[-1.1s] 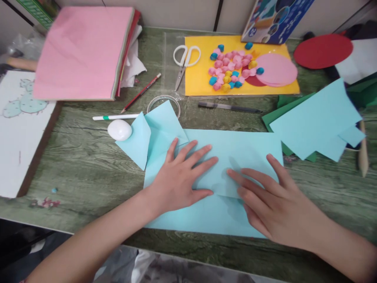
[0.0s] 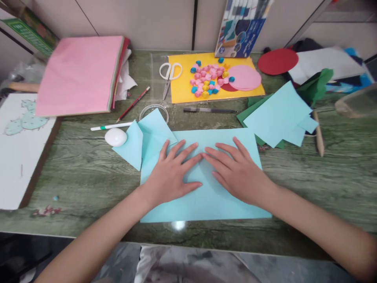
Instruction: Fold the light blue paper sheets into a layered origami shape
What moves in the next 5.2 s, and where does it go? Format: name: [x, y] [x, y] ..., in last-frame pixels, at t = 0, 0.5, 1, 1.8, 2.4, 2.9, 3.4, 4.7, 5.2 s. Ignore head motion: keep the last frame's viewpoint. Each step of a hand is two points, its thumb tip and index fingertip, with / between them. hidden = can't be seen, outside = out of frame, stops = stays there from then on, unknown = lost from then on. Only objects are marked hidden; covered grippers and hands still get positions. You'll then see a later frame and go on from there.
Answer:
small light blue paper square: [211, 178] [211, 180] [209, 183] [211, 183] [212, 186] [209, 188] [208, 187] [204, 204] [203, 205]
left hand: [201, 184]/[203, 155] [201, 185]/[201, 152] [198, 170]/[204, 150] [201, 171]/[205, 149] [201, 172]/[204, 149] [200, 172]/[201, 148] [201, 172]/[198, 144] [200, 168]/[195, 170] [191, 161]/[186, 170]
right hand: [215, 171]/[207, 158] [207, 170]/[203, 153] [206, 171]/[204, 152] [226, 192]/[223, 174] [243, 215]/[240, 195] [227, 186]/[233, 179] [223, 182]/[229, 180] [197, 168]/[203, 175] [198, 174]/[203, 181]

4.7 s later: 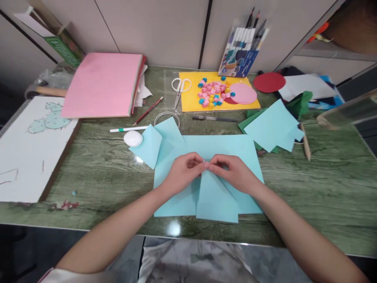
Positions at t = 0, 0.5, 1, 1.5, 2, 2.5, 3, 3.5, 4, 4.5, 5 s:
small light blue paper square: [214, 197] [215, 197] [208, 185] [231, 193] [227, 163] [214, 162] [212, 173] [209, 174] stops
left hand: [212, 165]/[206, 168] [204, 159]/[199, 167] [183, 143]/[179, 151] [187, 147]/[184, 156] [199, 171]/[209, 152] [209, 173]/[205, 168] [205, 208]/[208, 185] [202, 225]/[211, 189] [203, 199]/[209, 187] [204, 188]/[206, 172] [204, 187]/[207, 172]
right hand: [208, 166]/[212, 173] [209, 171]/[213, 178] [228, 178]/[234, 183] [254, 185]/[257, 186] [255, 166]/[251, 171] [255, 142]/[246, 137] [218, 156]/[212, 150] [221, 175]/[210, 164] [217, 184]/[211, 168] stops

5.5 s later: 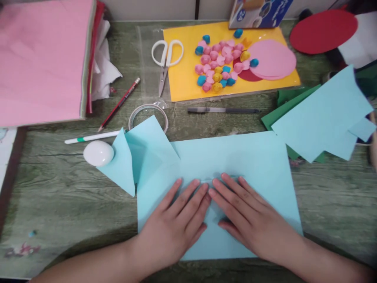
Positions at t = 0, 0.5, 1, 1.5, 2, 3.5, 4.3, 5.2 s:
left hand: [205, 223]/[210, 198] [200, 257]/[209, 232] [198, 254]/[209, 231] [200, 232]/[207, 210] [202, 233]/[200, 192] [206, 235]/[204, 194] [207, 236]/[200, 190] [205, 234]/[201, 198]
right hand: [221, 216]/[210, 193] [219, 217]/[206, 193] [218, 217]/[206, 193] [218, 216]/[206, 193] [218, 217]/[205, 195] [219, 216]/[203, 198] stops

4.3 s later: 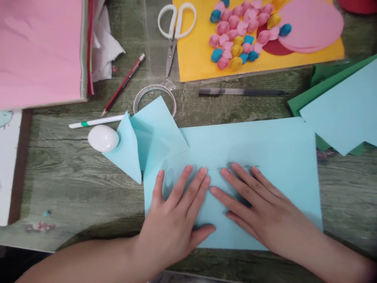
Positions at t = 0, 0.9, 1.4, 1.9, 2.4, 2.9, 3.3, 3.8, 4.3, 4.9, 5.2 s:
left hand: [216, 226]/[210, 181] [214, 225]/[211, 189] [214, 224]/[210, 188] [215, 224]/[208, 188] [215, 224]/[205, 190] [215, 224]/[206, 189] [216, 225]/[206, 187] [212, 225]/[208, 206] [208, 247]/[216, 225] [206, 234]/[214, 218] [208, 226]/[209, 197]
right hand: [228, 207]/[212, 190] [228, 207]/[212, 190] [230, 205]/[211, 189] [229, 206]/[212, 190] [229, 207]/[212, 189] [228, 209]/[213, 187] [225, 222]/[211, 198] [224, 220]/[210, 196] [225, 219]/[211, 197] [226, 217]/[212, 197] [225, 216]/[212, 197]

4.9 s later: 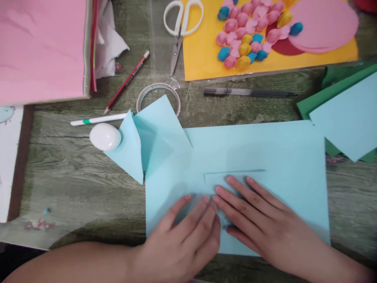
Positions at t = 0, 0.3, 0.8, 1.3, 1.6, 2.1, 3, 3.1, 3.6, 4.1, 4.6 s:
left hand: [208, 238]/[217, 221] [210, 230]/[212, 200] [209, 220]/[207, 192] [218, 228]/[212, 188] [219, 232]/[211, 185] [220, 232]/[212, 185] [217, 229]/[212, 192] [216, 228]/[210, 194] [208, 228]/[209, 208] [210, 227]/[209, 212] [212, 222]/[211, 192]

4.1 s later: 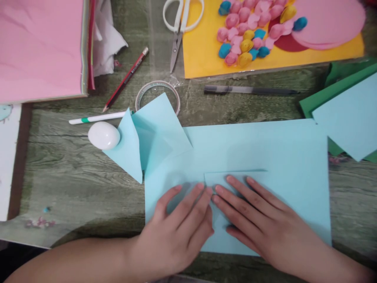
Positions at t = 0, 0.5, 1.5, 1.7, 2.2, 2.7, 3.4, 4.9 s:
left hand: [209, 227]/[209, 212] [212, 222]/[210, 191] [212, 222]/[210, 191] [211, 222]/[208, 197] [210, 221]/[210, 197] [209, 222]/[209, 199] [209, 221]/[209, 198] [216, 225]/[210, 189]

